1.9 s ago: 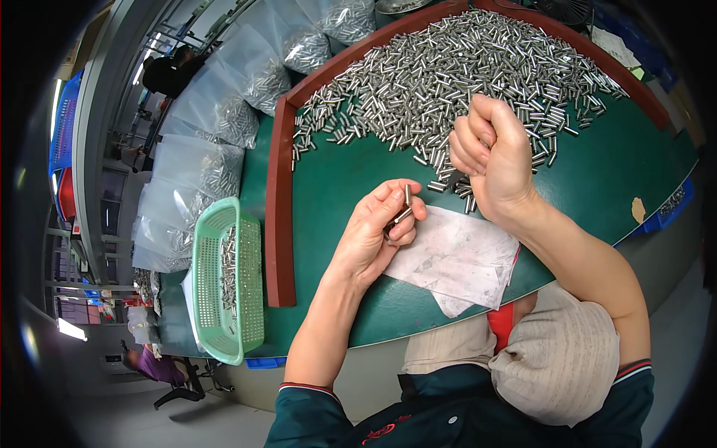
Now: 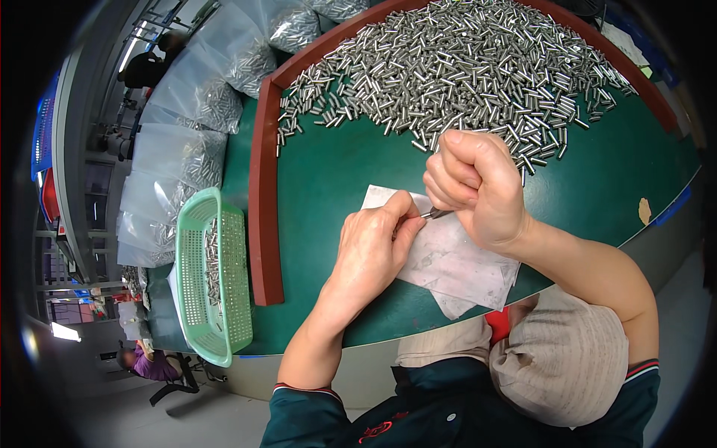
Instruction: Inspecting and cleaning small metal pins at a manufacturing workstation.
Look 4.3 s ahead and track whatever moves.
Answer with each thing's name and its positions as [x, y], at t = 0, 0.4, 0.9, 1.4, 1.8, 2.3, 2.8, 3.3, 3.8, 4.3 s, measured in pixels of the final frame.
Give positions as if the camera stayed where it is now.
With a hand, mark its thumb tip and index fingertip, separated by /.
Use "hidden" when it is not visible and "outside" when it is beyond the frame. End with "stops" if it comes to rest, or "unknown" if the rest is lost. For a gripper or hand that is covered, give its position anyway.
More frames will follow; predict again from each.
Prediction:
dark-bladed deburring tool: hidden [438, 212] [440, 209] [441, 206] [453, 184] [463, 167] [457, 186] hidden hidden hidden
small metal pin: [423, 216] [427, 217] [405, 202] [379, 185] [383, 179] hidden hidden hidden hidden hidden
small metal pin: hidden hidden hidden hidden [437, 178] [438, 180] [422, 206] stops
left hand: [415, 222]/[404, 222] [414, 222]/[406, 222] [417, 219]/[411, 217] [366, 184]/[366, 195] [363, 173]/[379, 178] [425, 185]/[420, 176] [409, 207]/[398, 207] [409, 212]/[397, 212] stops

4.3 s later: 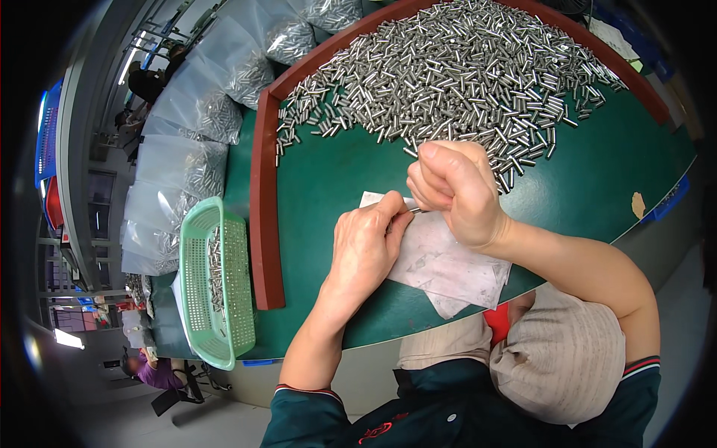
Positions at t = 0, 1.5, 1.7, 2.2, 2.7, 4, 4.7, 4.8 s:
dark-bladed deburring tool: hidden [428, 203] [422, 209] hidden hidden [462, 159] [453, 153] [454, 153]
small metal pin: [412, 211] [374, 187] hidden hidden hidden hidden hidden hidden
handful of metal pins: hidden [365, 209] [331, 210] [184, 286] hidden hidden hidden hidden
left hand: [404, 215]/[391, 220] [363, 179]/[379, 178] [322, 178]/[340, 186] [183, 273]/[176, 266] [342, 207]/[337, 202] [385, 173]/[396, 174] [386, 173]/[402, 167] [387, 173]/[402, 167]
right hand: [426, 146]/[456, 189] [430, 127]/[460, 172] [426, 143]/[456, 182] [456, 150]/[479, 190] [516, 68]/[523, 122] [498, 85]/[512, 138] [491, 87]/[507, 137] [492, 87]/[507, 138]

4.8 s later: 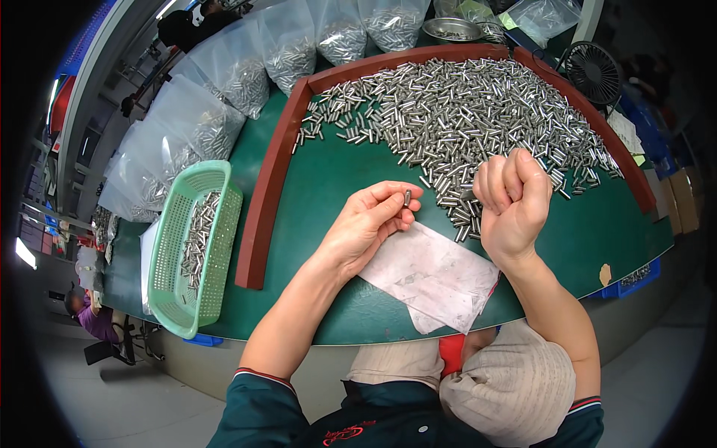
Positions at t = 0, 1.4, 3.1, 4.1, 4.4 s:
dark-bladed deburring tool: [470, 195] [433, 235] hidden [439, 234] [438, 235]
small metal pin: [407, 198] [418, 237] hidden hidden hidden
left hand: [403, 194]/[416, 193] [407, 239]/[404, 232] [401, 182]/[397, 186] [407, 236]/[400, 233] [409, 235]/[401, 233]
right hand: [518, 153]/[516, 195] [465, 173]/[475, 217] unknown

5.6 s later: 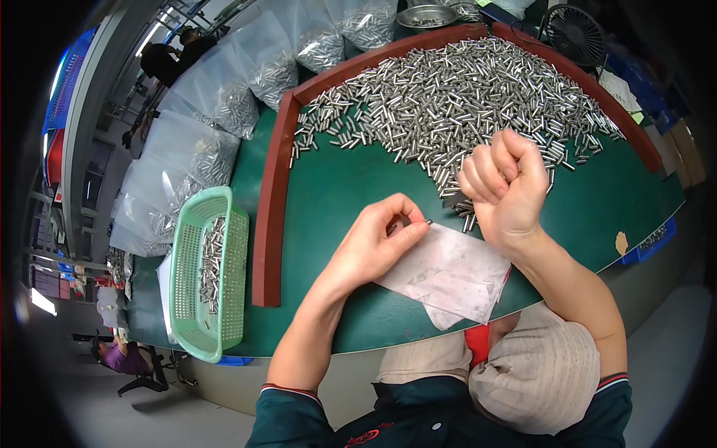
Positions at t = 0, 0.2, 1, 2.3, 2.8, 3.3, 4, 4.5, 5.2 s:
dark-bladed deburring tool: [455, 199] [460, 189] [485, 161] [486, 222] [488, 215] [495, 211] [498, 207] [498, 202] [499, 200]
small metal pin: [426, 224] [405, 204] hidden hidden hidden hidden hidden hidden hidden
left hand: [421, 227]/[413, 225] [401, 199]/[407, 206] [406, 239]/[372, 247] [352, 96]/[335, 93] [335, 118]/[311, 113] [349, 115]/[321, 110] [335, 112]/[306, 109] [336, 108]/[310, 103] [346, 102]/[328, 97]
right hand: [503, 132]/[512, 176] [513, 125]/[520, 169] [529, 110]/[531, 155] [453, 203]/[471, 211] [454, 197]/[474, 210] [459, 191]/[479, 204] [464, 188]/[479, 202] [465, 183]/[474, 197] [466, 181]/[474, 197]

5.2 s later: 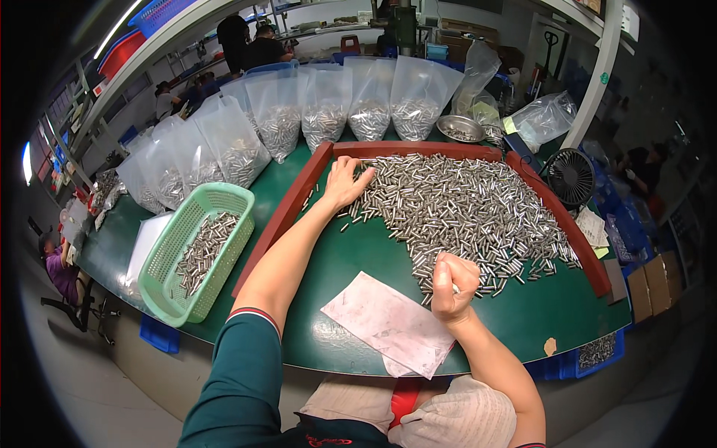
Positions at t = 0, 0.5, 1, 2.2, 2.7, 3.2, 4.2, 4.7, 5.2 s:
dark-bladed deburring tool: [454, 287] [454, 285] hidden [464, 279] [461, 280] [458, 283] [459, 279] [431, 290] [417, 285]
stained white cloth: [390, 323] [390, 323] [390, 323] [390, 323] [390, 323] [390, 323] [390, 323] [386, 331] [389, 343]
left hand: [369, 174]/[356, 163] [374, 178]/[362, 159] [375, 176]/[365, 160] [365, 201]/[350, 185] [346, 194]/[330, 181] [367, 184]/[350, 166] [393, 255]/[377, 213] [336, 176]/[336, 165] [333, 172]/[334, 165]

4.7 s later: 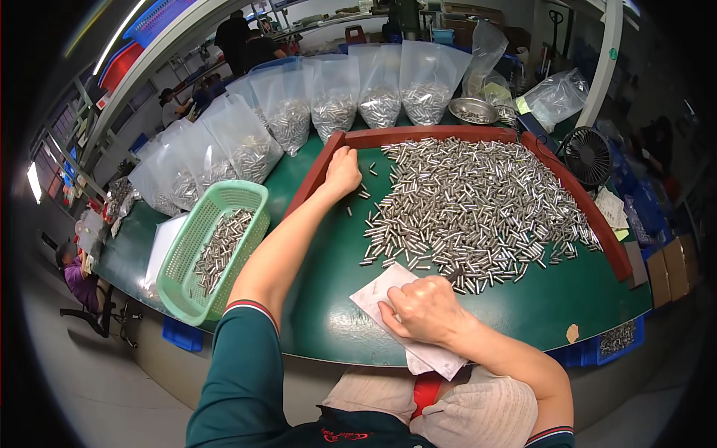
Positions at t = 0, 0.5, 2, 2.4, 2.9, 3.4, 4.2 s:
dark-bladed deburring tool: [453, 277] [438, 272] [447, 262] [437, 264] [436, 282] [434, 302] [462, 266]
stained white cloth: [408, 319] [411, 332] [428, 344] [423, 343] [420, 342] [421, 332] [421, 332]
left hand: [353, 165]/[352, 155] [350, 161]/[350, 154] [379, 144]/[374, 141] [457, 102]/[452, 97] [456, 99]/[453, 94] [329, 214]/[339, 204] [389, 288]/[392, 281]
right hand: [384, 307]/[404, 311] [386, 320]/[406, 322] [388, 301]/[412, 308] [381, 310]/[405, 316] [392, 292]/[416, 302] [412, 278]/[431, 290] [421, 267]/[442, 301]

